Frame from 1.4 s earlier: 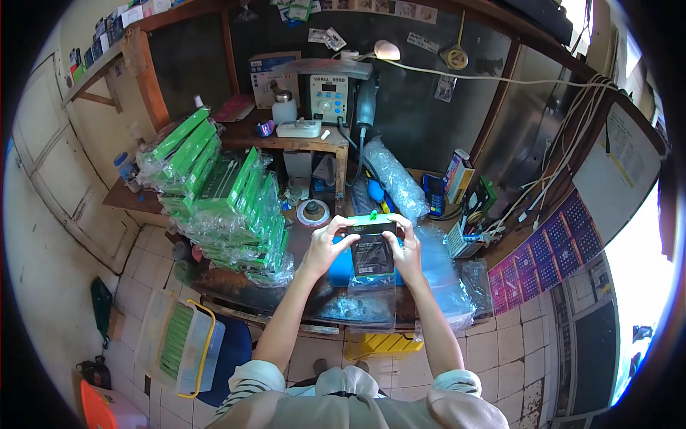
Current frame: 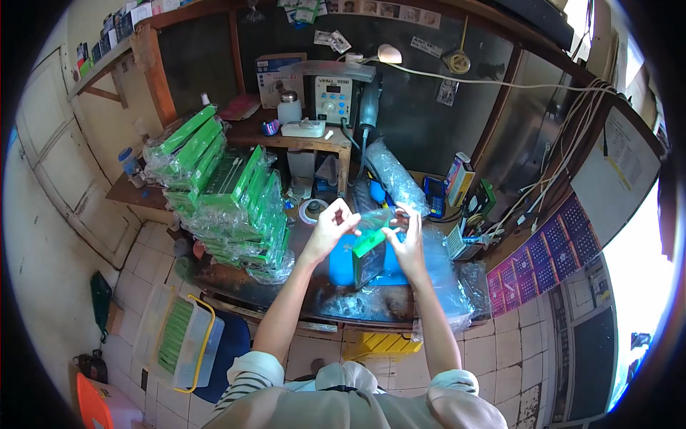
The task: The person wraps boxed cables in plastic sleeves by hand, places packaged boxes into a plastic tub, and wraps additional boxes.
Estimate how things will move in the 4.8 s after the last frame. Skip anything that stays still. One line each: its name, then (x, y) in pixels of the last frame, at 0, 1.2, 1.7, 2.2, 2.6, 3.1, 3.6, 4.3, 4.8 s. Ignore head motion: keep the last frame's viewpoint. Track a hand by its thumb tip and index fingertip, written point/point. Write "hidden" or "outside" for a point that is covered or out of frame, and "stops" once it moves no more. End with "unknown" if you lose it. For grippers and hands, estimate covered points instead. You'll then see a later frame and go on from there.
green and black cable box: (369, 257) (367, 261) (366, 273) (363, 266) (352, 268) (345, 268) (343, 269) (346, 260) (343, 265)
clear plastic sleeve: (373, 242) (374, 226) (374, 225) (369, 230) (364, 234) (350, 233) (345, 258) (347, 256) (343, 262)
left hand: (360, 219)/(348, 221) (360, 217)/(359, 221) (357, 228)/(358, 233) (351, 225)/(348, 228) (335, 211)/(335, 216) (332, 232)/(329, 241) (337, 250)/(329, 224) (338, 271)/(328, 261) (332, 287)/(322, 287)
right hand: (385, 228)/(397, 209) (383, 228)/(386, 225) (389, 231)/(391, 236) (387, 235)/(387, 240) (395, 223)/(392, 230) (360, 239)/(363, 244) (364, 242)/(371, 256) (346, 275)/(354, 258) (357, 274)/(353, 274)

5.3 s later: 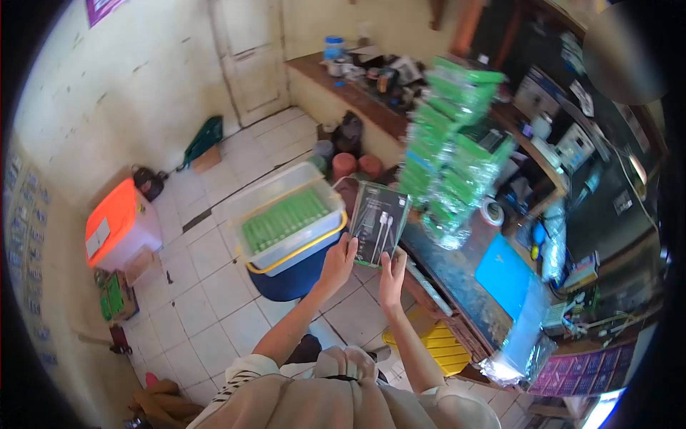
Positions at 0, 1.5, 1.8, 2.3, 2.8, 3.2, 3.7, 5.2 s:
green and black cable box: (377, 224) (273, 242) (272, 240) (275, 245) (275, 252) (277, 253) (279, 253) hidden
clear plastic sleeve: (378, 221) (273, 242) (272, 240) (275, 245) (275, 252) (277, 253) (279, 253) hidden
left hand: (356, 239)/(350, 243) (262, 254)/(260, 239) (260, 251)/(258, 237) (265, 256)/(263, 240) (259, 254)/(260, 253) (262, 254)/(264, 254) (264, 258)/(266, 257) (306, 222)/(307, 220)
right hand: (386, 254)/(389, 248) (287, 239)/(277, 231) (288, 236)/(275, 228) (291, 243)/(276, 234) (287, 244)/(277, 244) (291, 251)/(281, 242) (290, 252)/(285, 242) (322, 223)/(318, 215)

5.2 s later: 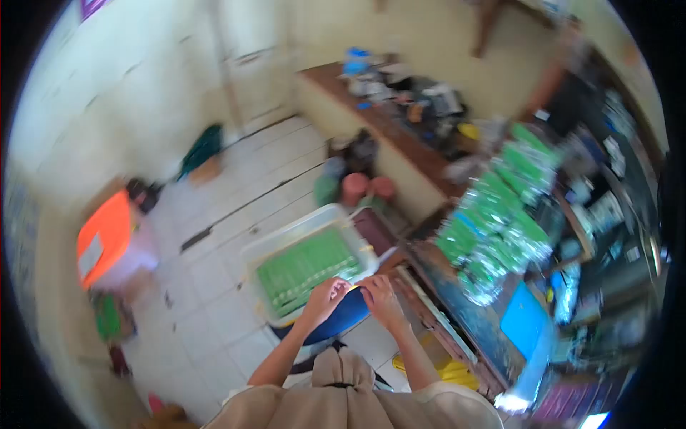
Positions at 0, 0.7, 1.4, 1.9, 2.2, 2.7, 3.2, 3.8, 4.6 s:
green and black cable box: hidden (541, 215) (565, 244) (542, 327) (534, 334) (521, 328) (512, 328) (523, 329) (523, 335)
crinkled clear plastic wrapper: hidden (541, 215) (565, 247) (540, 326) (532, 334) (521, 325) (512, 322) (538, 299) (555, 323)
left hand: (347, 291)/(347, 287) (525, 229)/(516, 207) (546, 273)/(538, 252) (554, 310)/(555, 283) (541, 306)/(538, 295) (511, 299)/(506, 292) (504, 298)/(505, 292) (539, 273)/(534, 271) (554, 306)/(554, 304)
right hand: (365, 291)/(360, 283) (544, 236)/(552, 234) (564, 278)/(571, 272) (529, 348)/(538, 338) (531, 355)/(535, 349) (531, 356)/(534, 346) (520, 339)/(527, 336) (530, 342)/(539, 338) (553, 342)/(552, 336)

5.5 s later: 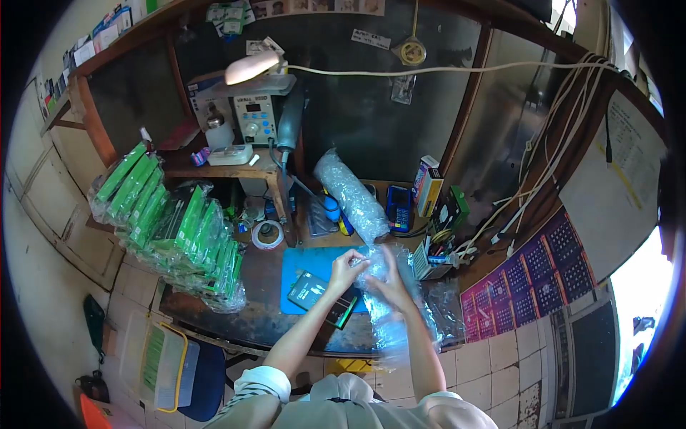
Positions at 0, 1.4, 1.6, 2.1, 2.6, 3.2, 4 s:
crinkled clear plastic wrapper: (373, 264) (362, 231) (356, 230) hidden hidden hidden hidden
left hand: (367, 261)/(362, 262) (357, 224)/(357, 224) (356, 228)/(358, 230) (353, 240)/(356, 237) (366, 269)/(363, 250) (386, 331)/(392, 306) (346, 284)/(351, 268)
right hand: (369, 276)/(381, 252) (362, 238)/(366, 228) (358, 233)/(357, 232) (355, 245)/(355, 222) (405, 300)/(409, 285) (399, 325)/(401, 318) (368, 314)/(364, 309)

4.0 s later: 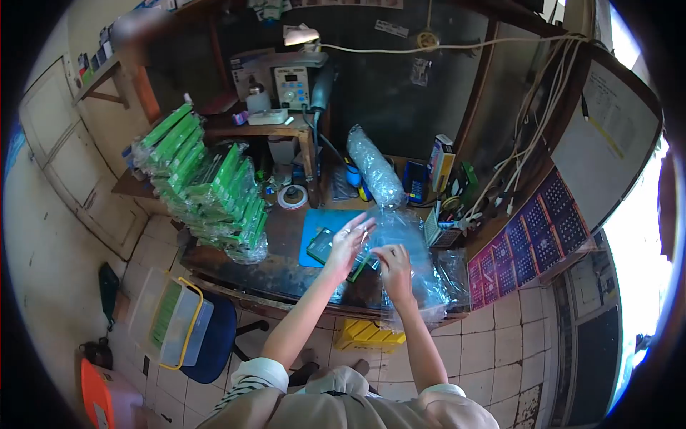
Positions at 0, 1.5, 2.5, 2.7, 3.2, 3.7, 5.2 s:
green and black cable box: (337, 253) (337, 253) (337, 253) (337, 253) (337, 253) (337, 256) (345, 203)
clear plastic sleeve: (399, 257) (305, 246) (277, 247) (273, 244) (302, 270) hidden (287, 270)
left hand: (362, 224)/(367, 215) (294, 218)/(292, 213) (249, 197)/(252, 203) (256, 191)/(250, 189) (302, 227)/(300, 223) unknown
right hand: (380, 258)/(376, 252) (300, 218)/(291, 207) (301, 216)/(312, 213) (299, 203)/(311, 211) (339, 232)/(338, 223) (343, 273)/(360, 249) (333, 228)/(341, 220)

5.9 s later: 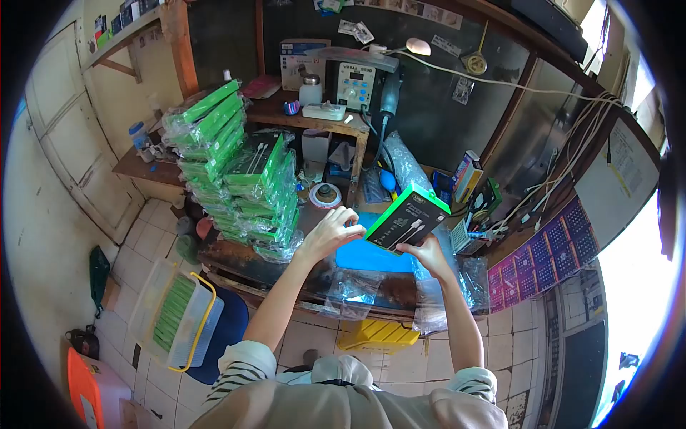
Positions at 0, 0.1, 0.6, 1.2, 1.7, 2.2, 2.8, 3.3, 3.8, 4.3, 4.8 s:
green and black cable box: (406, 219) (407, 218) (403, 216) (399, 198) (386, 208) (378, 207) (373, 213) (376, 223) (384, 234) (383, 250) (379, 247)
clear plastic sleeve: (359, 275) (359, 274) (357, 274) (363, 271) (373, 279) (382, 279) (382, 278) (372, 274) (378, 273) (373, 271) (368, 270)
left hand: (359, 239)/(359, 234) (359, 241)/(360, 235) (364, 237)/(365, 223) (372, 225)/(362, 193) (366, 234)/(351, 170) (367, 233)/(346, 175) (362, 237)/(338, 178) (367, 233)/(351, 180) (375, 249)/(364, 190) (375, 229)/(366, 214) (373, 216)/(366, 212)
right hand: (399, 247)/(401, 237) (399, 246)/(402, 237) (394, 245)/(401, 232) (395, 240)/(420, 205) (397, 244)/(413, 197) (407, 236)/(415, 213) (408, 240)/(406, 231) (405, 245)/(403, 238) (407, 234)/(408, 233) (412, 222)/(413, 219) (397, 224)/(406, 225)

